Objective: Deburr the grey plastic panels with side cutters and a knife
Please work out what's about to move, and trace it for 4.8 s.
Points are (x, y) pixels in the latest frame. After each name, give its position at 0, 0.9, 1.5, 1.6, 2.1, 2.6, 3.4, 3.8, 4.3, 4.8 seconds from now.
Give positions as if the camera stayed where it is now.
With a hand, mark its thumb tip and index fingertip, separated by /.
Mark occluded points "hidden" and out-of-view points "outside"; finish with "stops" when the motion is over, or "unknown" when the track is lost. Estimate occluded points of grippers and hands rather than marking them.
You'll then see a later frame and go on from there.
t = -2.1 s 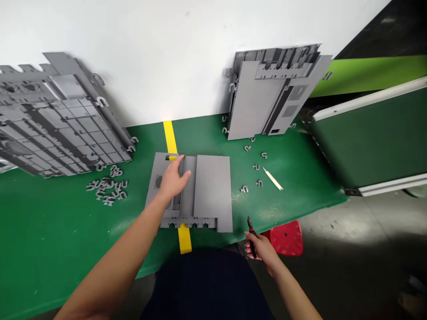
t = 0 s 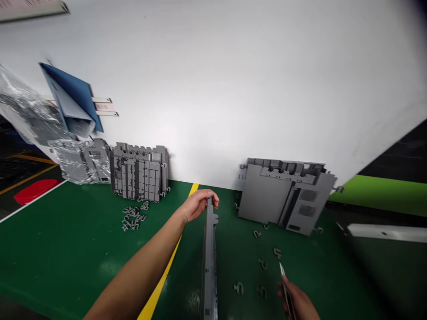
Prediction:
grey plastic panel: (209, 262) (211, 272) stops
white-handled knife: (286, 286) (229, 207) (230, 209) (229, 209) (230, 210) (231, 210) (231, 212) (232, 213) stops
right hand: (282, 274)/(277, 289) (223, 204)/(236, 217) (222, 208)/(236, 216) (223, 209)/(237, 217) (224, 210)/(240, 218) (225, 211)/(240, 219) (225, 214)/(240, 221) (225, 215)/(240, 222) (226, 214)/(241, 222) (223, 216)/(240, 229)

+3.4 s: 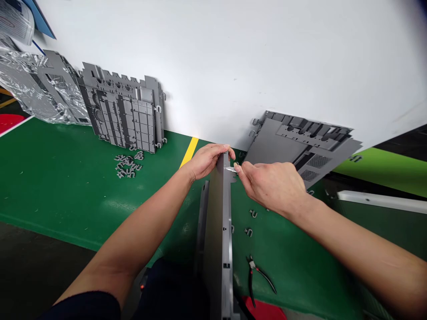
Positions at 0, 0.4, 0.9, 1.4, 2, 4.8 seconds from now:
grey plastic panel: (219, 229) (219, 230) (219, 230) (217, 229) (217, 230) (220, 238)
white-handled knife: (236, 170) (237, 171) (236, 171) (240, 174) (265, 196) hidden
left hand: (231, 146)/(235, 158) (231, 146)/(234, 158) (231, 147)/(234, 158) (227, 145)/(230, 157) (226, 162)/(234, 155) (233, 165)/(231, 163)
right hand: (239, 172)/(253, 180) (239, 172)/(254, 181) (240, 172)/(254, 181) (242, 174)/(258, 190) (267, 185)/(260, 203) unknown

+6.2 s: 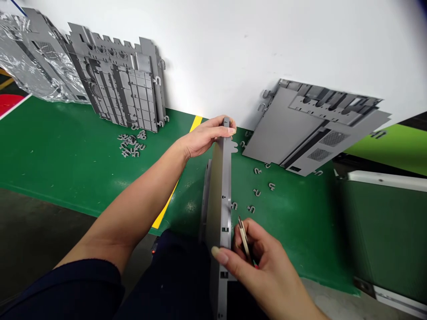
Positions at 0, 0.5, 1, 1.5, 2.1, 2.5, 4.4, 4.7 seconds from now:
grey plastic panel: (220, 206) (237, 202) (231, 196) (283, 191) (283, 196) (226, 200) (223, 196) (224, 196)
white-handled knife: (246, 243) (292, 246) (275, 258) (287, 258) (384, 276) (416, 274) (241, 134) (240, 133)
left hand: (235, 133)/(235, 132) (242, 239)/(267, 217) (236, 315)/(227, 312) (314, 306)/(306, 291) (191, 81)/(179, 94) (173, 133)/(173, 136) (229, 110)/(224, 125) unknown
right hand: (216, 248)/(239, 255) (287, 229)/(279, 227) (271, 238)/(264, 238) (284, 240)/(275, 240) (400, 269)/(358, 254) outside/(348, 229) (245, 130)/(259, 151) (242, 128)/(260, 146)

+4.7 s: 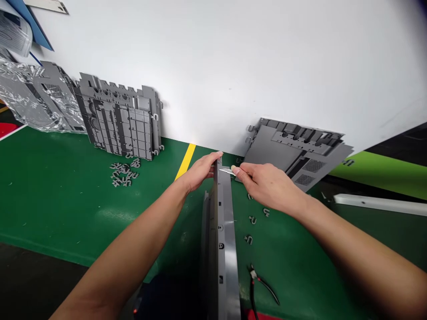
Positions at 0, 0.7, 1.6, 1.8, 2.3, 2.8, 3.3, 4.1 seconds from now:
white-handled knife: (233, 172) (231, 172) (231, 173) (231, 176) (228, 190) (263, 173) (260, 184) (257, 167)
right hand: (234, 169)/(251, 184) (233, 172)/(250, 184) (234, 175)/(252, 183) (234, 178)/(252, 186) (232, 188)/(251, 196) (264, 160)/(259, 183) (261, 172)/(255, 191) (238, 165)/(251, 178)

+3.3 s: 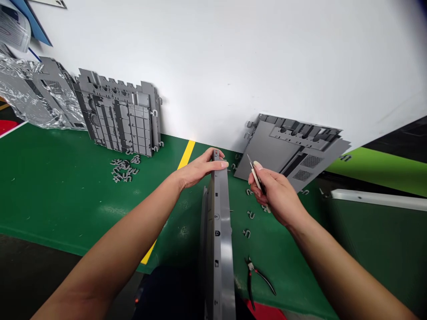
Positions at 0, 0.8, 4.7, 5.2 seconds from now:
grey plastic panel: (219, 228) (220, 227) (228, 239) (228, 239)
white-handled knife: (256, 176) (253, 160) hidden hidden
left hand: (227, 165)/(224, 159) (216, 146)/(224, 158) (235, 157)/(226, 159) (236, 157)/(226, 158)
right hand: (256, 164)/(251, 183) (235, 158)/(248, 171) unknown

